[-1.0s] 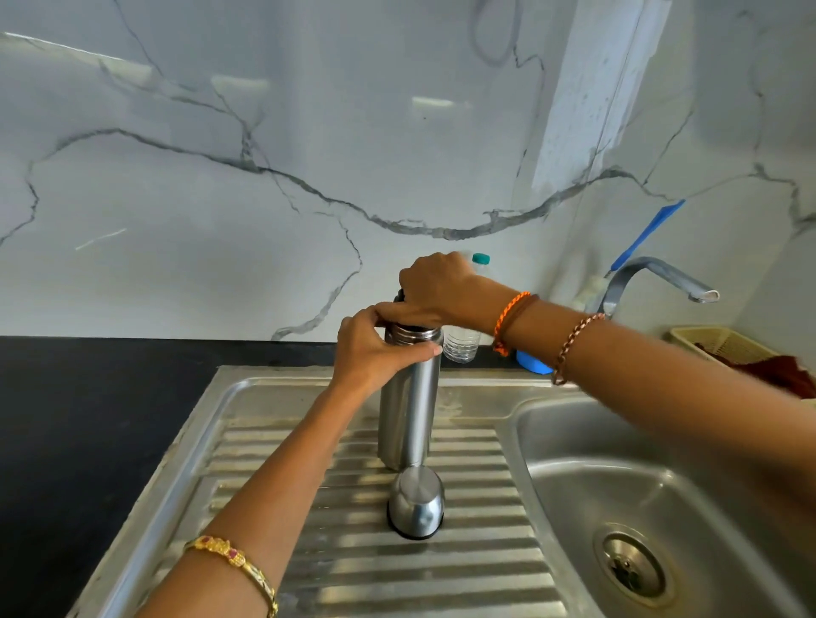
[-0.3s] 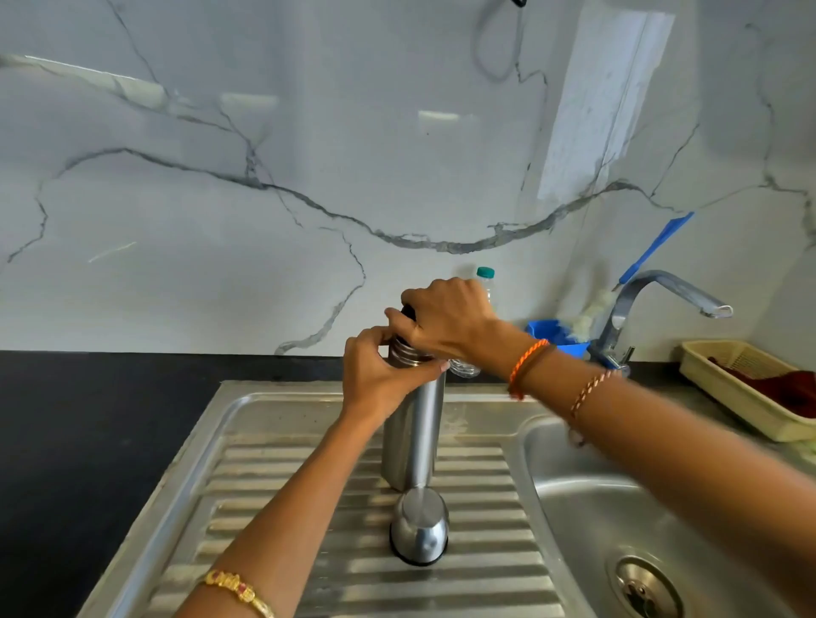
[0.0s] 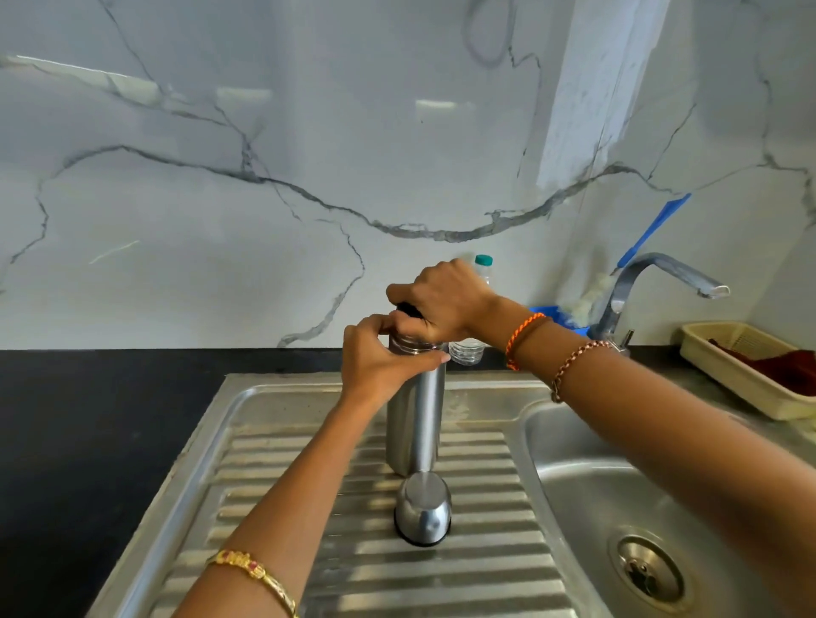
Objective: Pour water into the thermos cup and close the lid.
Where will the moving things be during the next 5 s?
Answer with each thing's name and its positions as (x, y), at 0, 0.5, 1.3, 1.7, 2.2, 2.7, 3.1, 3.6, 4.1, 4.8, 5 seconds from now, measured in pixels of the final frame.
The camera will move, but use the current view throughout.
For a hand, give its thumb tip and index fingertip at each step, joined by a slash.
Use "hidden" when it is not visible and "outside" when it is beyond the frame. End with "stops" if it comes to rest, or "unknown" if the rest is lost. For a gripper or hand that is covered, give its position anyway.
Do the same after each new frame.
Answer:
stainless steel thermos body: (416, 408) (414, 382) (412, 394) (406, 435) (405, 437) stops
black thermos stopper: (411, 312) (409, 295) (407, 309) (410, 328) (405, 340) hidden hidden hidden hidden hidden hidden
steel cup-shaped lid: (422, 507) (422, 507) (457, 554) (520, 387) (399, 375) (371, 412) (368, 420) (375, 410) (370, 392) (385, 382) (385, 367)
left hand: (445, 349)/(411, 324) (413, 398)/(379, 397) (444, 351)/(404, 328) (446, 377)/(406, 352) (441, 383)/(405, 351) (439, 382)/(400, 355) (440, 383)/(398, 352) (442, 383)/(399, 353) (439, 384)/(397, 352) (440, 386)/(396, 351) (442, 384)/(396, 345)
right hand: (380, 318)/(394, 294) (392, 277)/(421, 288) (437, 566)/(443, 480) (461, 335)/(494, 287) (397, 328)/(429, 263) (401, 346)/(408, 291) (380, 354)/(419, 286) (383, 351)/(406, 292) (389, 350)/(410, 295) (381, 350)/(374, 308) (367, 338)/(397, 310)

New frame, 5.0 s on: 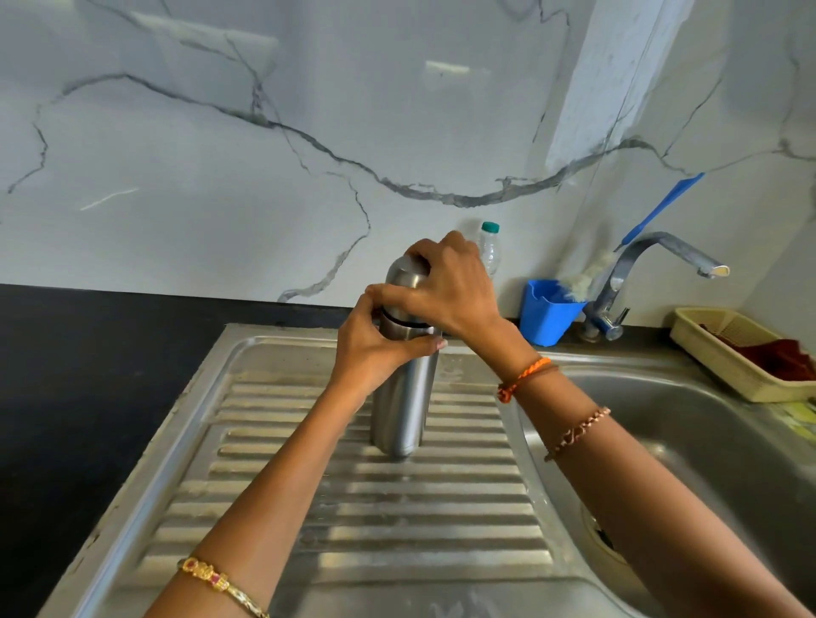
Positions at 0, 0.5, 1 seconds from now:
right hand: (374, 288)/(405, 265) (379, 292)/(397, 243) (375, 283)/(405, 258)

